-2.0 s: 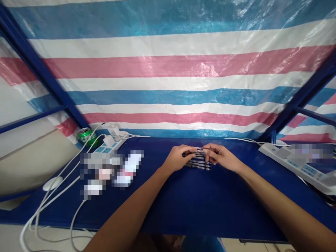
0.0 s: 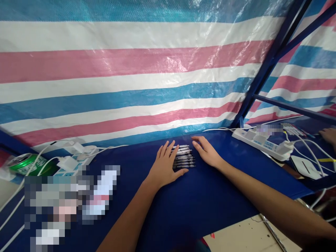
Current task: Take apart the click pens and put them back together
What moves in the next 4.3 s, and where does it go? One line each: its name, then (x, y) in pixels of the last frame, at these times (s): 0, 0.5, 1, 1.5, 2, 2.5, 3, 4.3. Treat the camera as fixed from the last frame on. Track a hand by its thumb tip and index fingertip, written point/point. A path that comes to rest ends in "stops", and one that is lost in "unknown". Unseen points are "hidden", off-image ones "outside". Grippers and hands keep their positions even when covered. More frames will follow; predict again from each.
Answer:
dark gray click pen: (185, 166) (184, 166) (186, 166) (188, 165) (187, 166) (190, 168) (181, 169) (180, 173)
left hand: (187, 170)/(181, 146) (193, 169)/(183, 146) (194, 168)/(182, 147) (198, 169)/(184, 146) (199, 167)/(185, 146) (202, 170)/(186, 148) (165, 149)/(166, 146) (170, 150)/(173, 147)
right hand: (194, 143)/(190, 139) (183, 145)/(180, 138) (189, 140)/(184, 136) (188, 140)/(183, 135) (186, 141)/(180, 139) (188, 141)/(182, 141) (191, 145)/(186, 143) (186, 176)/(187, 173)

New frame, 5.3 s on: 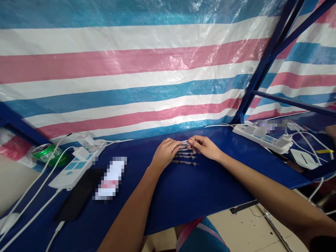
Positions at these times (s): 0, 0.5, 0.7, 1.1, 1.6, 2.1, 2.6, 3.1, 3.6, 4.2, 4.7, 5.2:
white click pen barrel: (185, 143) (186, 142) (186, 142) (196, 139) (203, 137) (205, 137) hidden hidden hidden hidden hidden hidden
pen grip section with refill: hidden hidden hidden (178, 141) (166, 146) (155, 150) (146, 154) stops
left hand: (180, 147)/(183, 146) (180, 147)/(182, 144) (179, 147)/(181, 145) (175, 143)/(177, 141) (161, 147)/(156, 136) (157, 150)/(152, 144) (165, 148)/(170, 141) (163, 147)/(167, 139) (175, 147)/(177, 148) (175, 147)/(177, 147) (175, 147)/(177, 147) (176, 146)/(178, 142)
right hand: (189, 145)/(188, 145) (190, 144)/(188, 142) (189, 146)/(188, 142) (194, 140)/(193, 141) (201, 140)/(199, 136) (203, 139)/(204, 137) (195, 142)/(188, 141) (194, 142)/(190, 140) (194, 143)/(190, 141) (192, 144)/(190, 143) (193, 144)/(190, 145) (194, 138)/(193, 139)

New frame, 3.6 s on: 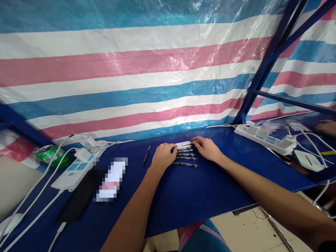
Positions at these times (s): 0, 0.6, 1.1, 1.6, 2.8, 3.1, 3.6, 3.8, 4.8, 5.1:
white click pen barrel: (184, 146) (184, 144) (185, 145) (185, 141) (186, 146) (191, 144) (190, 144) (190, 145) (213, 134) (212, 135)
pen grip section with refill: hidden hidden hidden hidden hidden hidden hidden hidden (162, 138) (151, 138)
left hand: (175, 148)/(177, 148) (176, 148)/(177, 148) (176, 148)/(178, 148) (177, 146)/(179, 142) (181, 149)/(183, 147) (182, 149)/(184, 146) (183, 149)/(184, 146) (182, 149)/(184, 147) (164, 141)/(163, 132) (152, 142)/(151, 133)
right hand: (195, 143)/(190, 141) (193, 144)/(191, 143) (194, 144)/(191, 145) (195, 138)/(194, 139) (190, 148)/(188, 146) (192, 146)/(189, 145) (190, 149)/(187, 144) (192, 147)/(188, 147) (210, 135)/(210, 132) unknown

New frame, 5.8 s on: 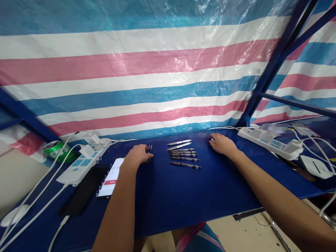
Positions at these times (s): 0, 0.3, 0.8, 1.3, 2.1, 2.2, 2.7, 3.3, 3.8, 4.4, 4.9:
white click pen barrel: (213, 140) (215, 143) (220, 149) (216, 146) stops
white click pen barrel: (181, 146) (181, 146) (184, 145) (184, 148) (185, 146) (185, 146) (184, 147) (186, 149) (186, 150) (190, 148) (191, 147)
right hand: (210, 142)/(210, 140) (209, 142)/(213, 140) (213, 139)/(215, 137) (191, 146)/(187, 146) (191, 145)/(191, 146) (191, 147)/(191, 147) (189, 147)/(188, 147) (189, 149)/(188, 146) (189, 149)/(188, 150) (190, 150)/(189, 147) (191, 150)/(189, 145)

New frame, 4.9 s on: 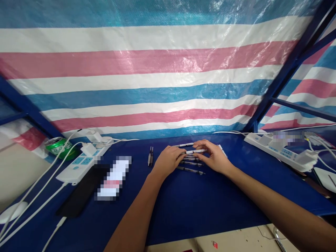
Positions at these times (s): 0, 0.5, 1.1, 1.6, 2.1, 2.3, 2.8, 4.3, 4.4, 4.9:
white click pen barrel: (195, 151) (197, 154) (202, 141) (222, 138) (224, 144) hidden hidden (226, 151) stops
white click pen barrel: (186, 145) (186, 145) (186, 145) (186, 145) (186, 145) (186, 145) (187, 145) (194, 150) stops
pen grip section with refill: hidden hidden (168, 141) (158, 150) (150, 158) stops
left hand: (185, 155)/(187, 154) (185, 155)/(187, 153) (171, 146)/(171, 137) (161, 150)/(158, 145) (185, 153)/(184, 148) (184, 153)/(182, 149) (181, 151)/(182, 151) (184, 153)/(187, 152) (184, 154)/(187, 153) (186, 155)/(188, 155)
right hand: (196, 155)/(194, 149) (197, 156)/(195, 154) (203, 146)/(202, 142) (219, 140)/(220, 136) (221, 141)/(223, 144) (218, 140)/(224, 145) (207, 144)/(202, 141) (196, 152)/(196, 151) (196, 152)/(196, 151) (198, 153)/(198, 155)

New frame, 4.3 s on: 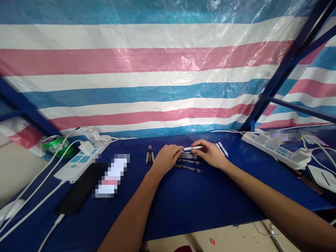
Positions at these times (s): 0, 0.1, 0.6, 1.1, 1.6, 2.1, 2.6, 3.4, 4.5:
white click pen barrel: (192, 148) (190, 150) (191, 150) (194, 151) (200, 138) (209, 134) (225, 136) hidden (225, 148)
pen grip section with refill: hidden hidden hidden hidden (175, 143) (141, 149) (142, 153) (144, 158) (144, 158)
left hand: (182, 152)/(184, 150) (182, 152)/(184, 151) (184, 153)/(186, 153) (183, 154)/(184, 154) (172, 146)/(174, 145) (143, 154)/(141, 154) (148, 148)/(146, 149) (182, 154)/(184, 154) (180, 153)/(182, 151)
right hand: (193, 151)/(193, 149) (193, 150)/(193, 149) (195, 151)/(195, 153) (194, 153)/(194, 152) (202, 142)/(202, 139) (208, 138)/(207, 132) (224, 138)/(221, 135) (212, 139)/(210, 139) (190, 152)/(191, 152)

